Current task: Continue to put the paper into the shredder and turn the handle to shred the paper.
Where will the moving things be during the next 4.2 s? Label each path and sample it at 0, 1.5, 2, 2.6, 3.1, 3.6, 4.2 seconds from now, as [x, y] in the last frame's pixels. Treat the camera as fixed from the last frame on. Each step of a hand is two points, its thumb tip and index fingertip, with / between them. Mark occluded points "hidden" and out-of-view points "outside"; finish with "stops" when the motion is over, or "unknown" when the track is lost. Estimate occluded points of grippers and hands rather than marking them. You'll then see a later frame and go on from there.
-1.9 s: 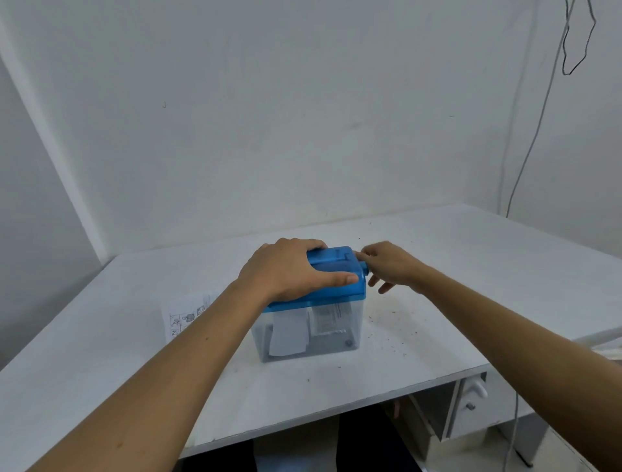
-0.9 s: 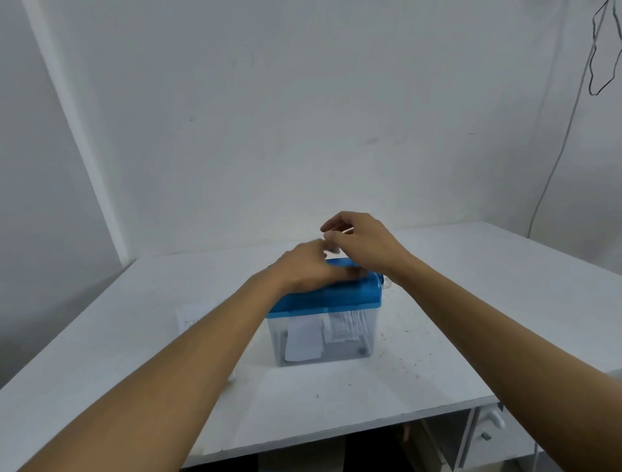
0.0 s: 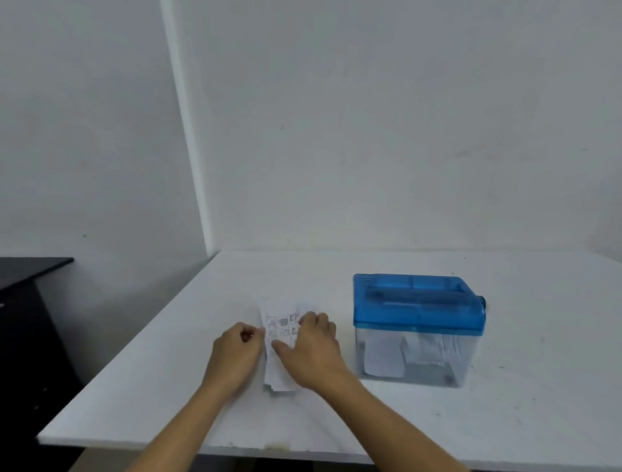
paper strips with cartoon drawings: [282, 336] [288, 326] [287, 323] [292, 267] [339, 223] [399, 206] [390, 219]
left hand: [262, 327]/[262, 335] [273, 332]/[272, 340] [269, 327]/[262, 342] [278, 253]/[285, 271] [320, 217]/[337, 212] [389, 251]/[388, 242] [383, 277]/[387, 254]
right hand: [274, 340]/[299, 323] [313, 327]/[313, 326] [307, 322]/[305, 330] [298, 271]/[301, 263] [343, 240]/[341, 209] [404, 253]/[392, 232] [401, 268]/[390, 250]

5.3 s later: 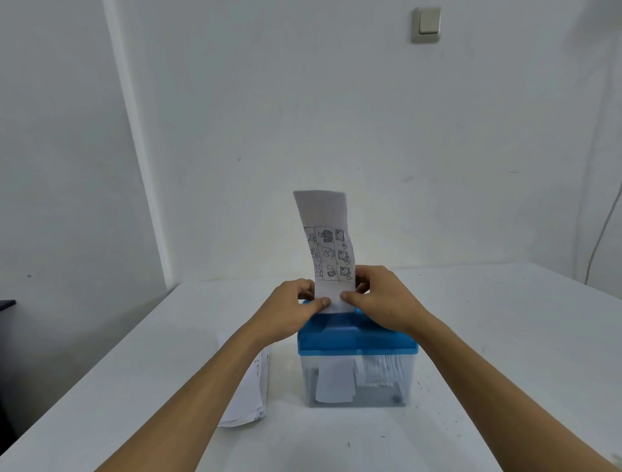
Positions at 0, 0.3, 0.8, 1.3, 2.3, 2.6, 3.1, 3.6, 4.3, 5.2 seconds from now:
blue shredder crank handle: hidden hidden hidden hidden [416, 322] [418, 324] [427, 338] [418, 304] [419, 339] [418, 303]
paper strips with cartoon drawings: [329, 253] [334, 272] [334, 264] [336, 266] [340, 299] [339, 301] [331, 298] stops
left hand: [329, 295]/[327, 284] [328, 295]/[328, 296] [324, 263]/[324, 279] [337, 290]/[339, 285] [329, 299]/[327, 291] [333, 302]/[328, 292] [359, 323]/[338, 293] stops
right hand: [341, 289]/[335, 270] [346, 292]/[337, 281] [343, 299]/[334, 285] [345, 301]/[347, 255] [405, 369]/[417, 314] [402, 370]/[424, 315] [438, 348]/[430, 343] [384, 266]/[399, 286] [411, 319]/[410, 346] [410, 270]/[420, 274]

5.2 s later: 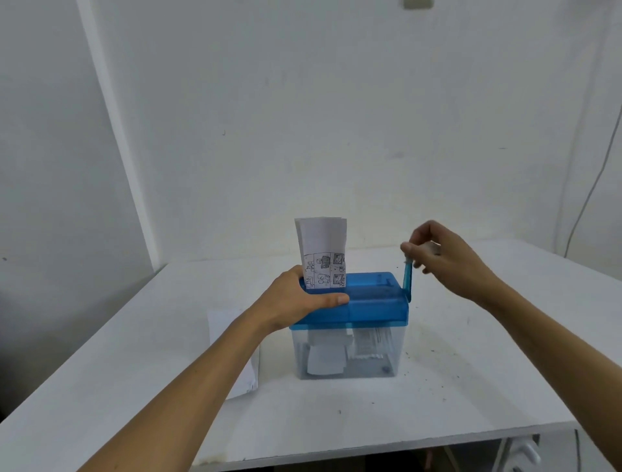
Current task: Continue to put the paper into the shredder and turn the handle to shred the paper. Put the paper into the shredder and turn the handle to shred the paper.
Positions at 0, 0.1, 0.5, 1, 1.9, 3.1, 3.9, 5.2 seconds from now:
blue shredder crank handle: [408, 275] [405, 274] [410, 307] [415, 304] [410, 314] [408, 296] [415, 302] [410, 287]
left hand: [349, 295]/[332, 267] [349, 295]/[331, 268] [349, 291]/[329, 264] [347, 293]/[332, 268] [346, 291]/[325, 266] [346, 295]/[329, 273] [346, 294]/[330, 272] [210, 307]/[210, 305]
right hand: [400, 243]/[411, 247] [395, 240]/[406, 247] [398, 307]/[396, 321] [418, 317]/[438, 329] [407, 310]/[406, 333] [394, 276]/[398, 291] [422, 317]/[433, 322] [254, 278]/[250, 277]

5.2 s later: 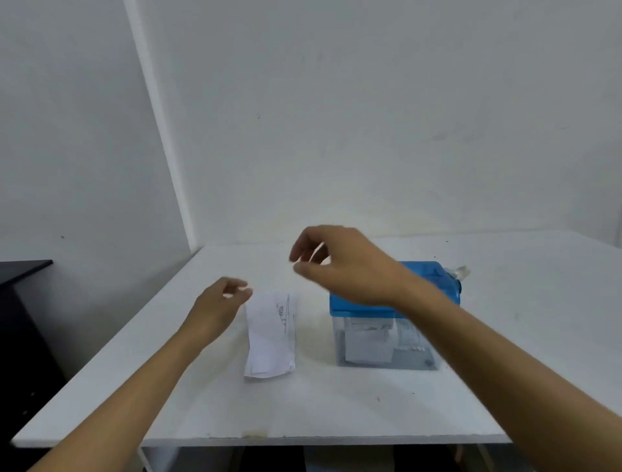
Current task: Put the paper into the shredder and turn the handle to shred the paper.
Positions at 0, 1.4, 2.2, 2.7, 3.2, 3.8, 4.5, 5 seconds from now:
paper strips with blank front: [271, 333] [275, 323] [268, 322] [251, 277] [266, 250] [363, 182] [367, 249] [369, 252]
left hand: [248, 288]/[247, 286] [253, 327]/[245, 347] [242, 319]/[240, 336] [232, 283]/[237, 299] [259, 239]/[258, 220] [354, 223]/[354, 224] [356, 266]/[358, 255] [354, 269]/[353, 258]
right hand: [296, 260]/[292, 259] [289, 327]/[289, 313] [290, 314]/[297, 291] [269, 282]/[274, 245] [269, 252]/[288, 208] [375, 215]/[367, 222] [378, 255]/[375, 254] [378, 258]/[375, 255]

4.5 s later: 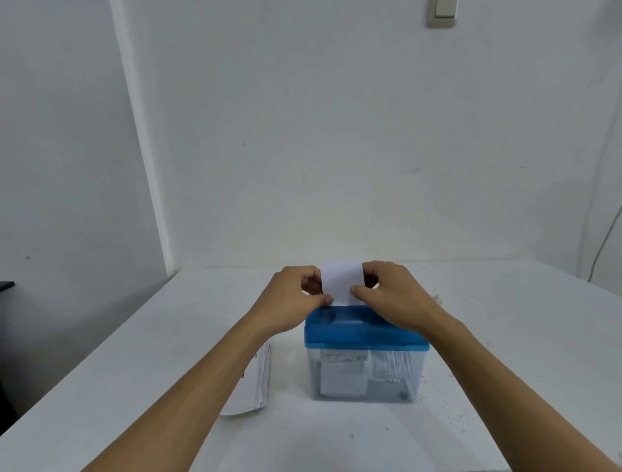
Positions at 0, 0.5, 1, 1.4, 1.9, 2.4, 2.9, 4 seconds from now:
blue shredder crank handle: hidden hidden hidden hidden hidden hidden [427, 316] [431, 299]
paper strips with blank front: [341, 281] [345, 286] [347, 286] [348, 283] [350, 283] [351, 284] [357, 293] [353, 289]
left hand: [332, 296]/[335, 285] [330, 299]/[330, 287] [330, 301]/[332, 290] [330, 298]/[332, 288] [332, 296]/[327, 296] [340, 291]/[337, 289] [336, 291]/[336, 288] [358, 306]/[337, 282]
right hand: [354, 285]/[352, 284] [353, 288]/[351, 284] [356, 290]/[353, 286] [355, 285]/[356, 284] [355, 290]/[358, 289] [365, 274]/[366, 277] [406, 352]/[408, 290] [408, 287]/[437, 302]

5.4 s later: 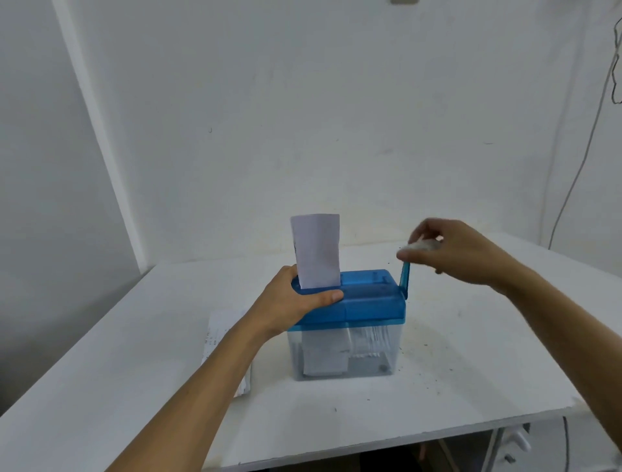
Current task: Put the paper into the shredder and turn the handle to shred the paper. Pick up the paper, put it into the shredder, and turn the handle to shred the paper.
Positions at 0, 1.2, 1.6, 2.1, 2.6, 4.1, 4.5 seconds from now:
blue shredder crank handle: [404, 274] [412, 287] [401, 284] [410, 315] [407, 277] [411, 282] [400, 281]
left hand: [340, 288]/[316, 262] [340, 288]/[319, 268] [342, 297]/[316, 270] [343, 295]/[319, 271] [342, 299]/[326, 269] stops
right hand: [394, 253]/[408, 248] [416, 272]/[418, 292] [386, 260]/[390, 273] [407, 334]/[415, 354] [404, 254]/[413, 249] [403, 260]/[410, 282] [381, 261]/[389, 260]

